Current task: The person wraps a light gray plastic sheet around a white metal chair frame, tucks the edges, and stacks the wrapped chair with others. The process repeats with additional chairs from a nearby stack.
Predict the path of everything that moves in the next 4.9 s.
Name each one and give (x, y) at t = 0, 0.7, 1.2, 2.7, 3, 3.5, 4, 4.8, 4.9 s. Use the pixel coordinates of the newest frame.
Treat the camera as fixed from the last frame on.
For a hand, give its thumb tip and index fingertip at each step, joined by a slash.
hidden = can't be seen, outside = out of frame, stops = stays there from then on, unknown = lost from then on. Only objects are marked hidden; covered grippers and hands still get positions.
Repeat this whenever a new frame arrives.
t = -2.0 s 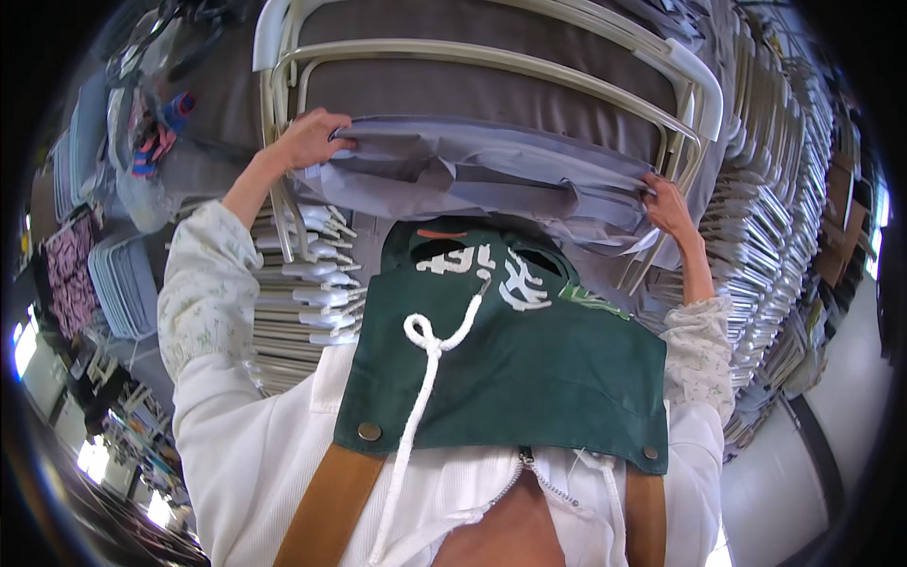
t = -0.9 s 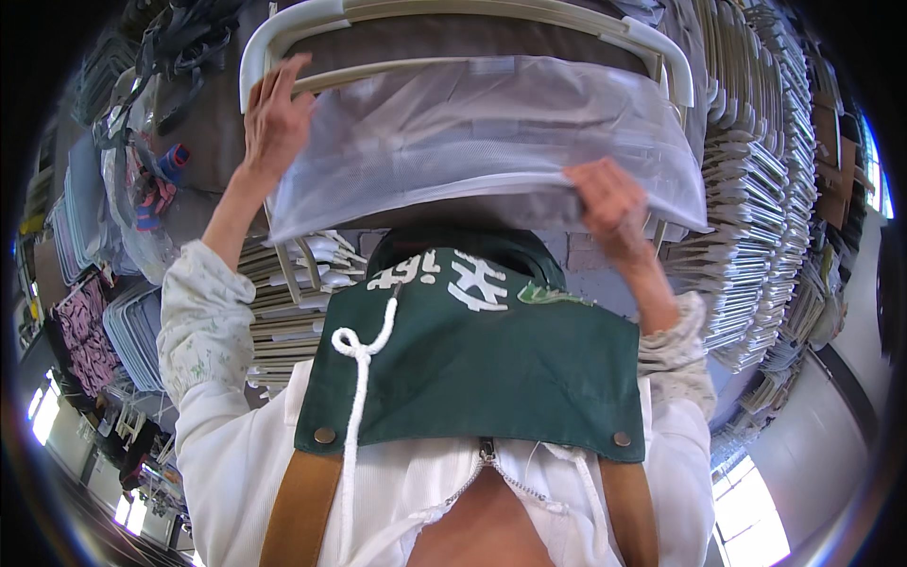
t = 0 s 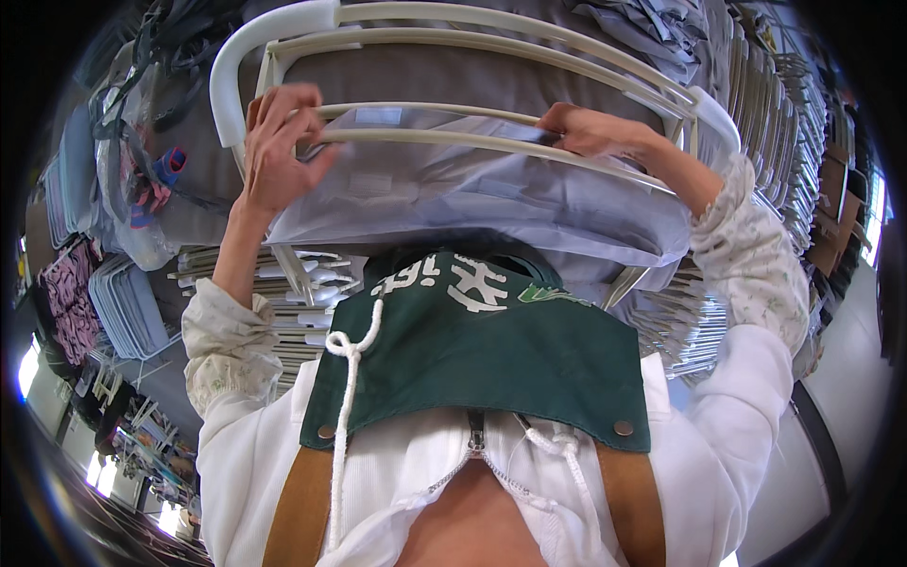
cream metal tube frame with white corner wraps: (468, 99) (493, 111) (493, 111) (494, 123) (492, 122) (477, 117) stops
light gray fabric cover: (475, 191) (492, 196) (498, 207) (572, 211) (573, 218) (583, 206) (590, 215) (448, 194) (435, 195)
left hand: (325, 136)/(318, 129) (500, 129)/(484, 135) (482, 157)/(482, 148) (593, 183)/(598, 168) (625, 186)/(630, 162) (639, 261)/(654, 259) (621, 203)/(615, 187) (338, 123)/(334, 132) (330, 118)/(323, 131)
right hand: (543, 146)/(539, 137) (543, 191)/(535, 173) (519, 170)/(510, 155) (659, 197)/(633, 184) (666, 181)/(668, 175) (681, 211)/(677, 196) (660, 246)/(660, 238) (469, 160)/(474, 124) (374, 141)/(382, 113)

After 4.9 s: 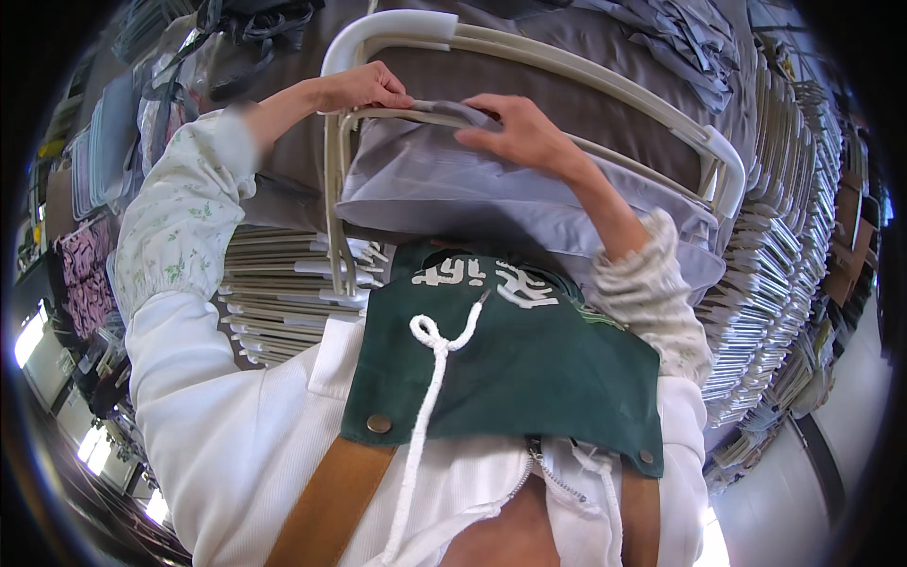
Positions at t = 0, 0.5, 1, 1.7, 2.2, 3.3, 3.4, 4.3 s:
cream metal tube frame with white corner wraps: (517, 125) (517, 125) (520, 136) (412, 137) (401, 123) (537, 159) (541, 154) (360, 391)
light gray fabric cover: (510, 191) (486, 182) (490, 184) (431, 193) (407, 170) (532, 223) (532, 214) (366, 424)
left hand: (413, 107)/(402, 119) (391, 105)/(392, 115) (351, 132)/(361, 128) (391, 238)/(379, 217) (348, 177)/(343, 163) (368, 175)/(375, 154) (344, 176)/(354, 153) (363, 417)/(360, 419)
right hand: (461, 132)/(464, 109) (449, 92)/(453, 101) (528, 123)/(522, 131) (361, 155)/(363, 149) (411, 206)/(389, 200) (625, 193)/(632, 188) (700, 215)/(704, 208) (525, 424)/(475, 385)

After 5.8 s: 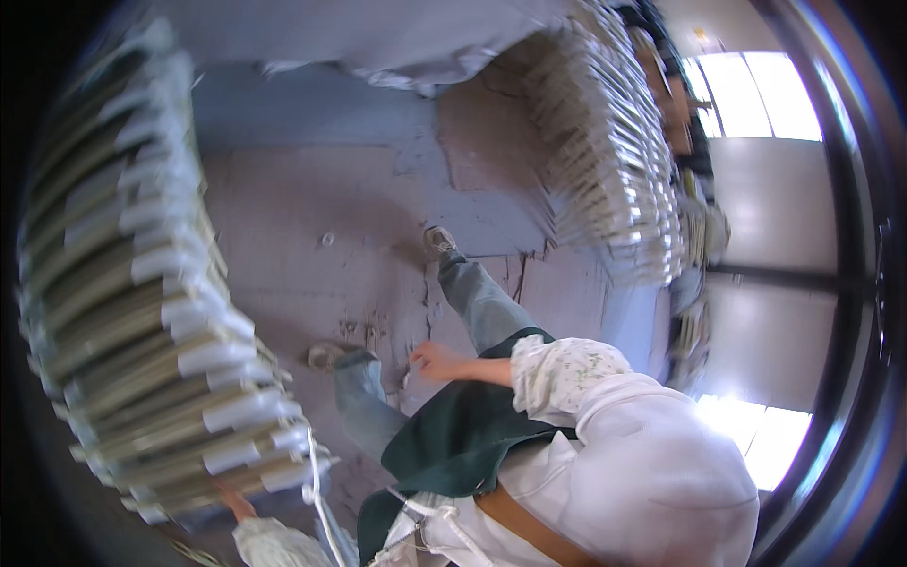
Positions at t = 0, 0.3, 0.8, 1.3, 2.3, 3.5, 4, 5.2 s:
cream metal tube frame with white corner wraps: (234, 496) hidden hidden hidden hidden (359, 391) stops
bunch of cream metal tube frames: hidden hidden (620, 209) (620, 209) (607, 214) (627, 193) (586, 152) (549, 99)
cream metal tube frame with white corner wraps: hidden hidden (635, 232) (635, 232) (619, 244) (640, 225) (607, 188) (555, 124)
left hand: (209, 470)/(209, 475) (278, 382)/(267, 382) (433, 297)/(417, 295) (558, 195)/(554, 197) (614, 255)/(611, 256) (620, 224)/(610, 223) (596, 51)/(580, 42) (539, 116)/(530, 113)
right hand: (419, 370)/(413, 362) (512, 308)/(508, 306) (577, 267)/(573, 263) (619, 271)/(614, 265) unknown

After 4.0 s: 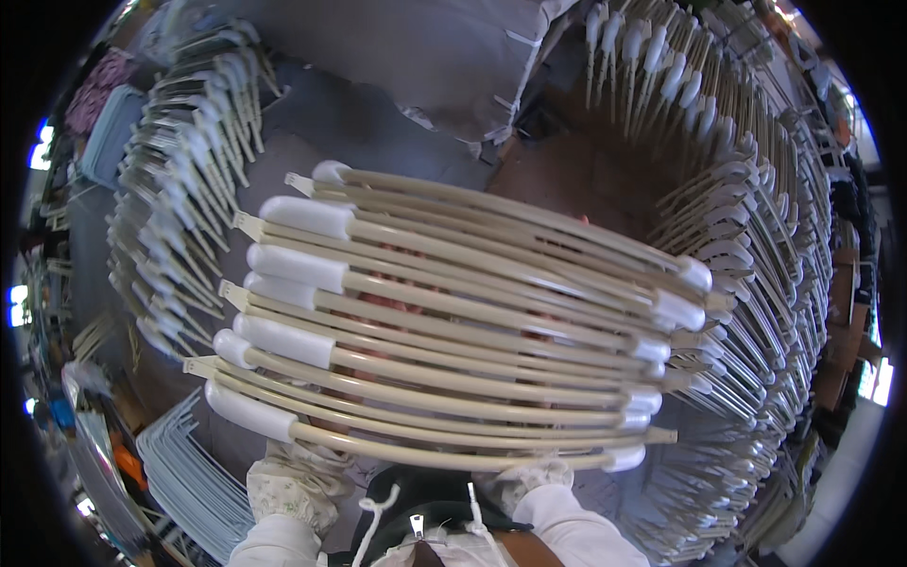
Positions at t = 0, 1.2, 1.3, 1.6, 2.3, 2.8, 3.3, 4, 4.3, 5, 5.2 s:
bunch of cream metal tube frames: (461, 312) (447, 162) (448, 162) (462, 165) (427, 152) (399, 98) stops
cream metal tube frame with white corner wraps: (425, 418) (416, 213) (416, 214) (404, 254) (301, 305) (169, 276) (118, 93) hidden hidden hidden outside
left hand: outside (391, 194)/(408, 187) (392, 194)/(409, 189) (379, 233)/(396, 231) (269, 310)/(289, 308) (178, 278)/(206, 274) (123, 30)/(139, 27) unknown

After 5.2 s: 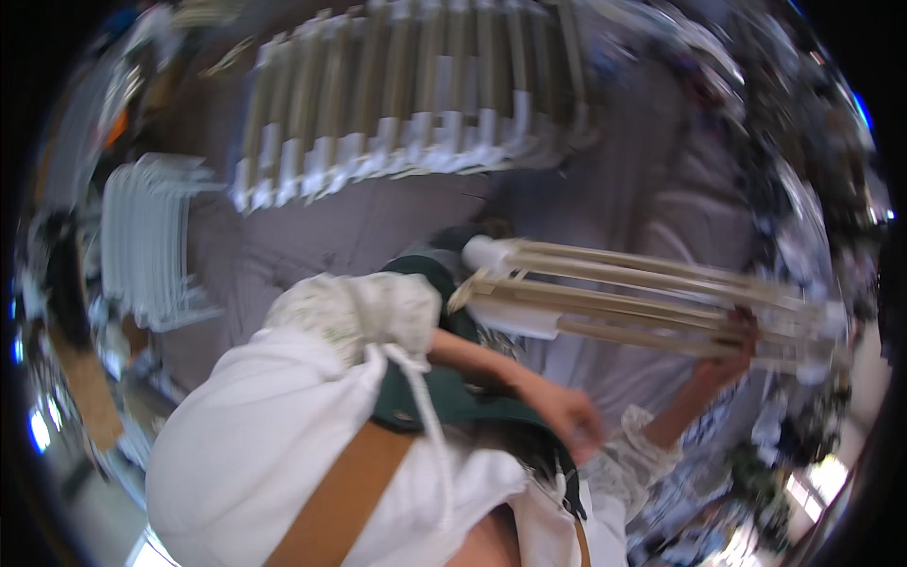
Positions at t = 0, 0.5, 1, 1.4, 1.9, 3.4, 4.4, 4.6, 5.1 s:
cream metal tube frame with white corner wraps: (645, 305) (757, 399) (726, 322) (710, 288) (719, 336) stops
light gray fabric cover: hidden hidden hidden hidden (762, 343) (808, 400) (708, 347) (712, 323) (666, 333)
light gray fabric cover: hidden hidden hidden hidden (774, 345) (805, 397) (740, 332) (730, 309) (750, 312)
left hand: (585, 442)/(603, 438) (748, 381)/(754, 346) (730, 328)/(720, 318) (704, 342)/(697, 337) (710, 318)/(717, 323) (782, 331)/(798, 332) (719, 282)/(718, 313) (698, 285)/(700, 315) (645, 302)/(633, 306)
right hand: (758, 331)/(751, 309) (795, 425)/(772, 407) (758, 344)/(748, 349) (717, 312)/(715, 314) (690, 417)/(697, 411) (773, 491)/(777, 483) (709, 350)/(733, 342) (702, 342)/(714, 329) (776, 336)/(776, 332)

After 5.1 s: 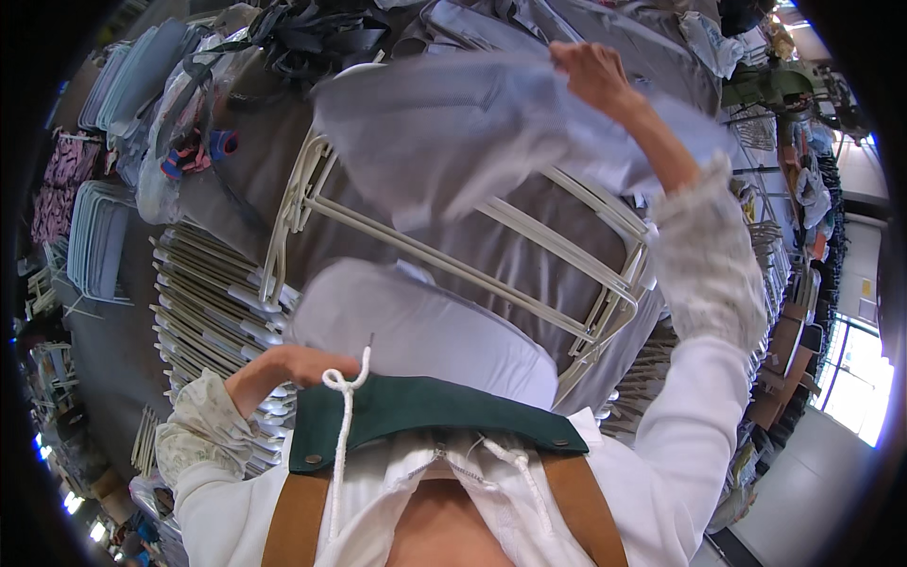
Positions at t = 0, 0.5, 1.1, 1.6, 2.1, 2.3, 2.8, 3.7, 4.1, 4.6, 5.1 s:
cream metal tube frame with white corner wraps: (475, 227) (475, 227) (475, 227) (475, 227) (475, 227) (498, 211) (483, 217) (417, 186) (411, 177) (428, 187) (492, 221)
light gray fabric cover: (425, 329) (449, 334) (418, 340) (439, 306) (436, 293) (453, 288) (446, 289) (365, 274) (368, 236) (391, 251) (456, 303)
left hand: (343, 396)/(354, 392) (333, 286)/(351, 276) (329, 248)/(333, 244) (347, 213)/(349, 209) (452, 281)/(452, 278) (457, 278)/(452, 261) (456, 265)/(446, 254) (330, 220)/(339, 213) (323, 223)/(341, 218) (329, 209)/(333, 213) (310, 199)/(317, 204)
right hand: (568, 68)/(562, 64) (504, 366)/(510, 310) (524, 373)/(529, 366) (508, 298)/(518, 281) (467, 277)/(481, 278) (473, 291)/(485, 286) (473, 273)/(480, 278) (330, 209)/(346, 211) (354, 236)/(354, 225) (351, 221)/(366, 216) (566, 331)/(577, 329)

